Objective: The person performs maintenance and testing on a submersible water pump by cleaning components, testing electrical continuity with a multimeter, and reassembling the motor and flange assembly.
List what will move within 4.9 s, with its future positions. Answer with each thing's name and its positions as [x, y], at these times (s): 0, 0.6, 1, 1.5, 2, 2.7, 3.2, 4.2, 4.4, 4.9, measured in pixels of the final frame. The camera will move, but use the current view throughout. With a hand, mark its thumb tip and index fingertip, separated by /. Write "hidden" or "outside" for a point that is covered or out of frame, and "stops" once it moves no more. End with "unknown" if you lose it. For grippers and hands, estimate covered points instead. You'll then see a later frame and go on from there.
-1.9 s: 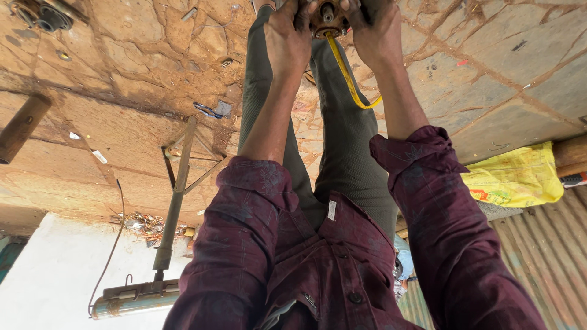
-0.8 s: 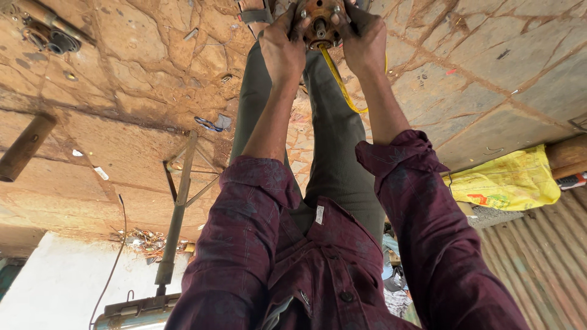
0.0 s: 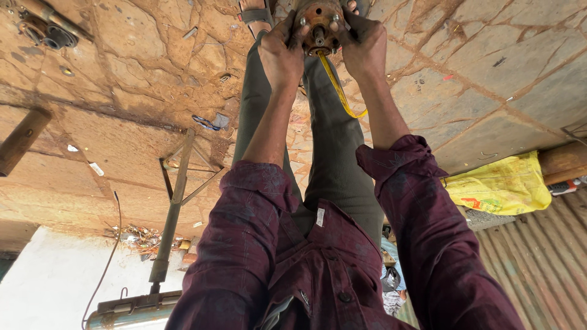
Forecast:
rusty submersible pump motor with flange: [318, 20] outside outside outside outside outside outside [341, 13] [342, 25] [329, 22]
yellow motor cable: [346, 105] [346, 105] [346, 105] [397, 50] [399, 100] [386, 97] outside stops
left hand: [305, 26]/[292, 12] [308, 23]/[295, 15] [325, 35]/[297, 40] [334, 37]/[315, 61] [331, 37]/[323, 59] [339, 57]/outside [336, 55]/outside [350, 73]/[341, 20] [343, 84]/[338, 43] [333, 75]/[321, 38]
right hand: [336, 23]/[343, 7] [353, 23]/[360, 29] [348, 45]/[354, 62] [349, 58]/[345, 83] [341, 63]/[331, 82] [347, 76]/[339, 99] [360, 53]/[371, 36] [365, 69]/[364, 17] [362, 82]/[363, 31] [345, 73]/[344, 26]

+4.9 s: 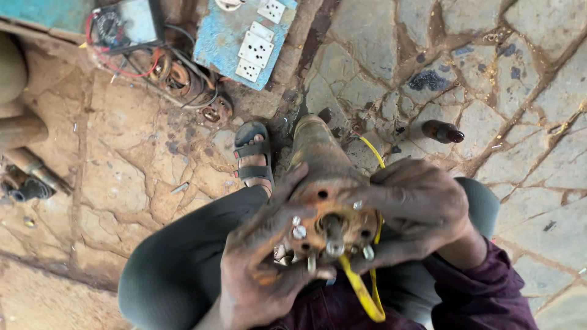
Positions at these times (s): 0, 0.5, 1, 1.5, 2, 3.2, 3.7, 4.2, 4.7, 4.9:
rusty submersible pump motor with flange: [326, 186] [331, 154] [333, 162] [331, 162] [323, 163] [319, 167] [325, 174] [316, 250] [143, 280] [143, 280]
left hand: [338, 272]/[313, 210] [332, 248]/[316, 202] [324, 241]/[325, 213] [337, 258]/[323, 217] [312, 245]/[319, 222] [322, 256]/[314, 209] [334, 283]/[318, 219] [323, 311]/[292, 242] outside/[94, 288] outside/[15, 209]
right hand: [361, 270]/[351, 194] [366, 240]/[361, 177] [379, 229]/[369, 186] [379, 232]/[366, 183] [373, 219]/[358, 190] [392, 233]/[371, 203] [379, 278]/[372, 208] [407, 227]/[387, 181] [472, 225]/[465, 215] unknown

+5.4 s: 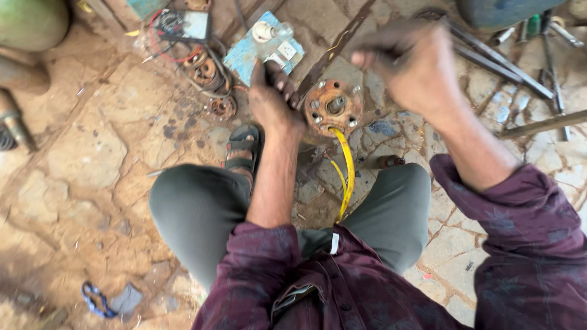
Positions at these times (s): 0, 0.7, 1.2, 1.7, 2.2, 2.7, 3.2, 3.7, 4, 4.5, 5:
handful of small metal nuts: hidden [281, 70] [287, 74] [293, 78] [298, 82] hidden hidden hidden hidden hidden hidden
left hand: [257, 62]/[274, 70] [281, 70]/[270, 55] [316, 88]/[317, 86] [334, 99]/[326, 87] [306, 88]/[311, 60] [337, 113]/[334, 99] [334, 123]/[345, 111] [332, 122]/[342, 110] [331, 119]/[347, 109] [336, 115]/[348, 100] [288, 162]/[282, 140]
right hand: [355, 56]/[359, 48] [370, 98]/[359, 88] [369, 90]/[368, 84] [349, 117]/[353, 88] [394, 117]/[393, 112] [398, 127]/[379, 115] [391, 131]/[382, 125] [401, 133]/[409, 116] [395, 142]/[400, 131] [380, 151]/[387, 138] [336, 199]/[349, 180]

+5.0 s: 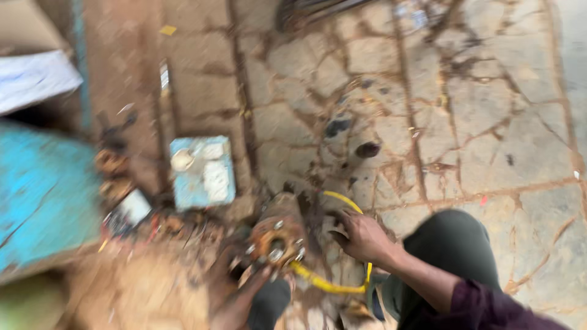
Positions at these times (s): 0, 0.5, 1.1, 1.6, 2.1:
left hand: [269, 269]/[251, 258] [278, 279]/[259, 265] [338, 313]/[330, 304] [291, 174]/[284, 171] outside/[268, 1]
right hand: [335, 236]/[331, 213] outside/[471, 323] outside [496, 84]/[499, 63] [428, 4]/outside

